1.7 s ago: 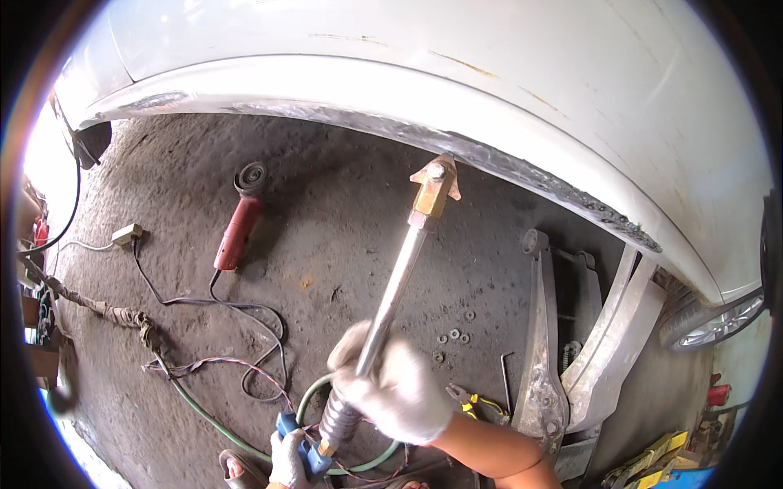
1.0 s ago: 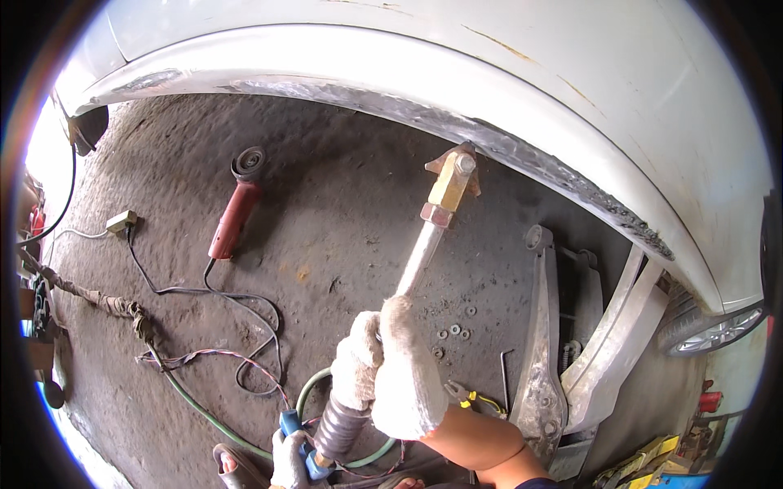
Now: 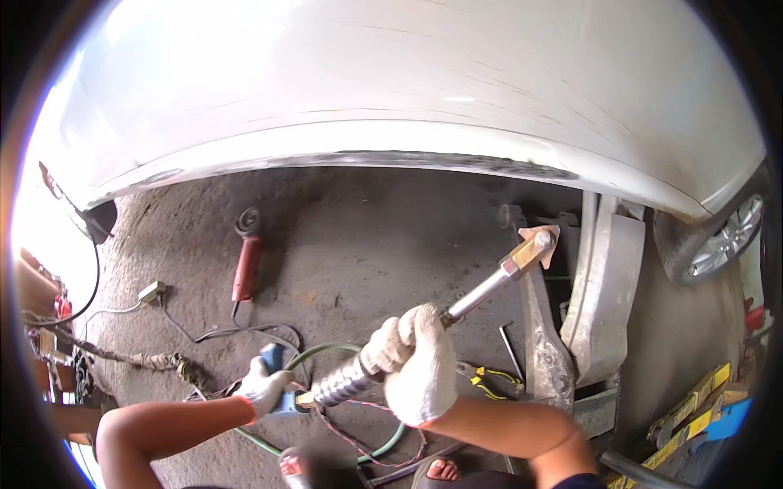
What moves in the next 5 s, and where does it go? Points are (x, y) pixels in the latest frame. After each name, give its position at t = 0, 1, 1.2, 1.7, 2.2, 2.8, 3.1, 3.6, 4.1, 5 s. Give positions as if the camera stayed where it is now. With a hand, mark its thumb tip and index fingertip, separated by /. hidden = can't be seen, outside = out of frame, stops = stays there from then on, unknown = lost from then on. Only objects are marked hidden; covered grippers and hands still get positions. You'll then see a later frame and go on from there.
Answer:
slide hammer dent puller with blue handle: (422, 330) (373, 296) (374, 293) (374, 296) (379, 309) stops
left hand: (285, 375)/(267, 370) (310, 409)/(299, 400) (313, 407)/(301, 399) (315, 407)/(304, 402) (318, 408)/(309, 404) (318, 409)/(310, 404) (319, 410)/(312, 405) stops
right hand: (423, 302)/(411, 344) (352, 274)/(329, 296) (362, 266)/(333, 305) (347, 269)/(331, 305) (312, 343)/(322, 344) stops

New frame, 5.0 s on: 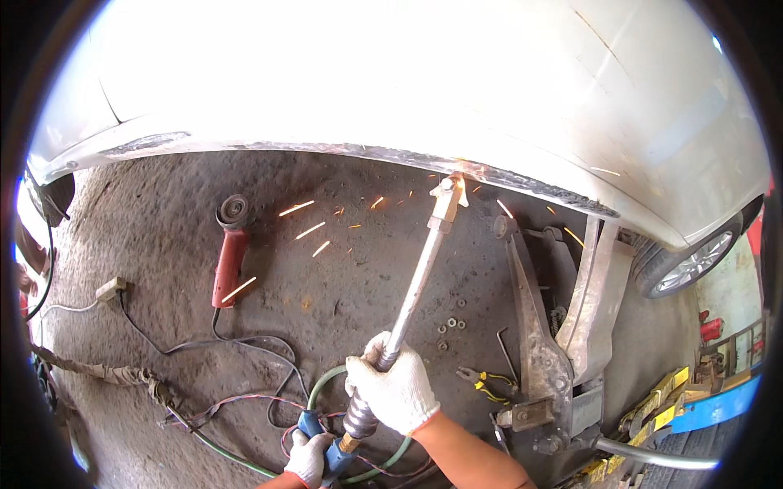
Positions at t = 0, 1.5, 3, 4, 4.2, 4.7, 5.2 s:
left hand: (328, 433)/(319, 426) (300, 428)/(288, 421) (315, 425)/(307, 419) (324, 435)/(315, 424) (321, 430)/(313, 425) (322, 429)/(314, 425) (319, 421)/(310, 419)
right hand: (349, 363)/(365, 362) (424, 312)/(394, 341) (349, 366)/(359, 366) (437, 307)/(413, 356) (409, 302)/(390, 333) (406, 298)/(389, 328) (347, 362)/(356, 359)

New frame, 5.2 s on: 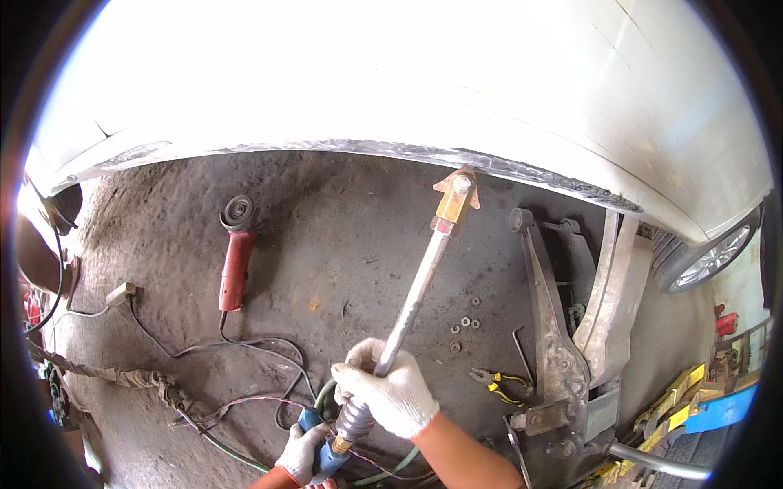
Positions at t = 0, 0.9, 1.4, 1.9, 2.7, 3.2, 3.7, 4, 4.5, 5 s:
slide hammer dent puller with blue handle: (401, 328) (387, 323) (414, 319) (407, 315) (406, 327) (384, 313) (401, 312) (405, 308) (405, 307) (409, 317)
left hand: (323, 427)/(315, 424) (317, 439)/(309, 427) (323, 438)/(313, 429) (321, 434)/(314, 425) (329, 432)/(323, 423) (308, 434)/(323, 434) (310, 428)/(304, 416) (313, 429)/(309, 415) (311, 432)/(305, 419) (320, 431)/(310, 425)
right hand: (338, 375)/(348, 372) (424, 284)/(404, 354) (421, 315)/(402, 347) (419, 308)/(397, 339) (353, 391)/(359, 376) (438, 293)/(409, 363) (422, 314)/(398, 340) (429, 302)/(404, 331) (423, 303)/(400, 334) (389, 294)/(408, 306)

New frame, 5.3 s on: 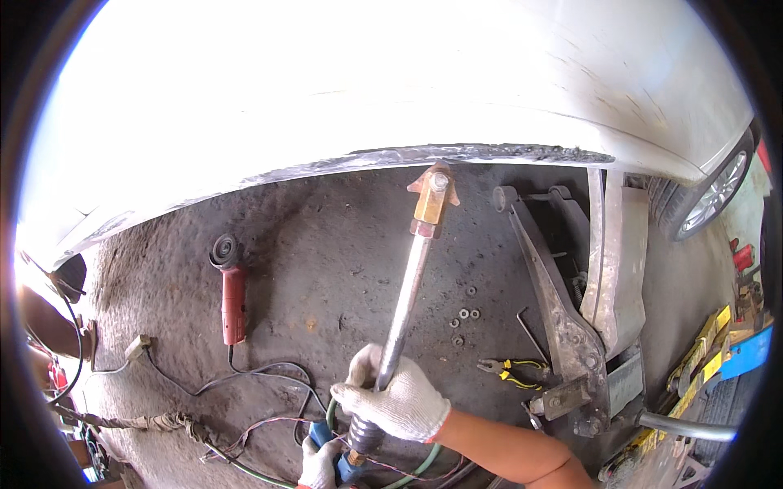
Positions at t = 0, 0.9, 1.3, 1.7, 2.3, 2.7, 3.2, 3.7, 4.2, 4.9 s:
left hand: (338, 442)/(328, 429) (335, 445)/(326, 433) (336, 442)/(325, 431) (332, 439)/(327, 430) (333, 440)/(328, 433) (342, 449)/(336, 438) (337, 443)/(330, 434) (335, 444)/(329, 436) (337, 445)/(331, 439) (335, 444)/(342, 443)
right hand: (344, 388)/(358, 386) (390, 316)/(370, 351) (393, 306)/(374, 346) (352, 345)/(355, 353) (337, 377)/(349, 376) (422, 304)/(403, 372) (398, 311)/(374, 355) (387, 315)/(367, 344) (382, 317)/(362, 338) (338, 336)/(340, 341)

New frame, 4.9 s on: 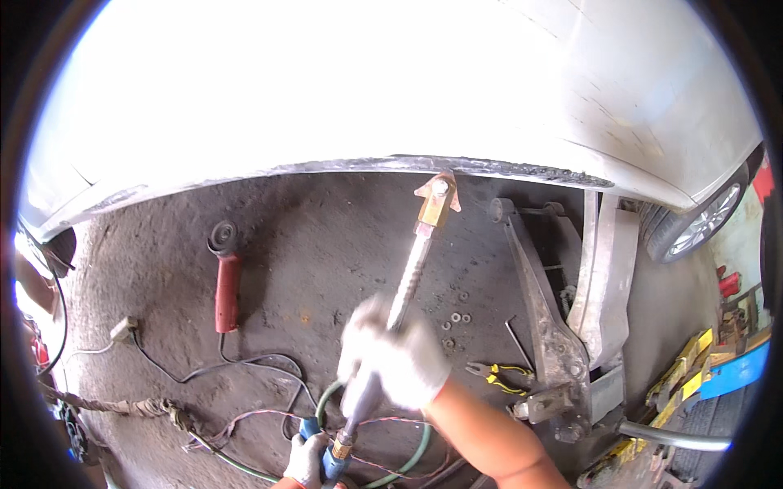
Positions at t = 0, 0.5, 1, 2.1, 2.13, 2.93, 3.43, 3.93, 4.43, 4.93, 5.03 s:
slide hammer dent puller with blue handle: (394, 324) (390, 310) (402, 338) (428, 355) (433, 357) (443, 381) (391, 361) (387, 334) (412, 324) (411, 317) (409, 316)
left hand: (325, 437)/(332, 436) (317, 435)/(320, 429) (308, 439)/(301, 428) (299, 379)/(304, 341) (320, 357)/(331, 319) (298, 321)/(314, 263) (317, 432)/(308, 432) (291, 441)/(281, 446) (347, 465)/(344, 464) (347, 463)/(340, 460) (342, 455)/(334, 455)
right hand: (354, 327)/(355, 333) (425, 296)/(383, 338) (406, 348)/(380, 354) (409, 362)/(399, 378) (421, 363)/(405, 382) (442, 379)/(420, 399) (410, 367)/(399, 402) (369, 323)/(384, 363) (418, 322)/(402, 351) (420, 318)/(407, 346) (408, 325)/(400, 348)

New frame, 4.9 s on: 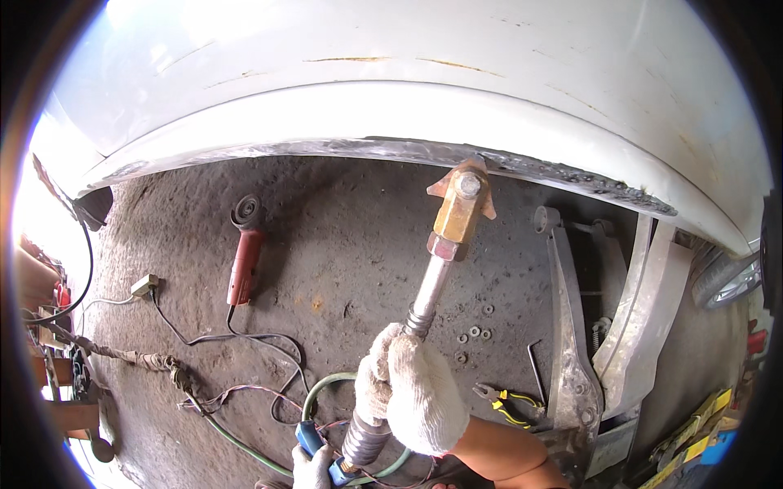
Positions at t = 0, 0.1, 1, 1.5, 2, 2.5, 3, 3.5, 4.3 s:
slide hammer dent puller with blue handle: (417, 325) (414, 324) (420, 328) (407, 363) (421, 327) (416, 333) (410, 349) (415, 332) (418, 330)
left hand: (327, 457)/(321, 452) (322, 448)/(316, 447) (335, 447)/(338, 446) (323, 448)/(318, 446) (330, 453)/(325, 447) (319, 445)/(315, 443) (325, 452)/(325, 443) (323, 449)/(320, 441) (327, 457)/(327, 452)
right hand: (400, 340)/(382, 367) (385, 346)/(374, 368) (423, 347)/(401, 385) (364, 381)/(366, 405) (373, 344)/(379, 375) (330, 408)/(341, 407) (329, 440)/(333, 437) (325, 433)/(328, 421) (336, 383)/(341, 363)

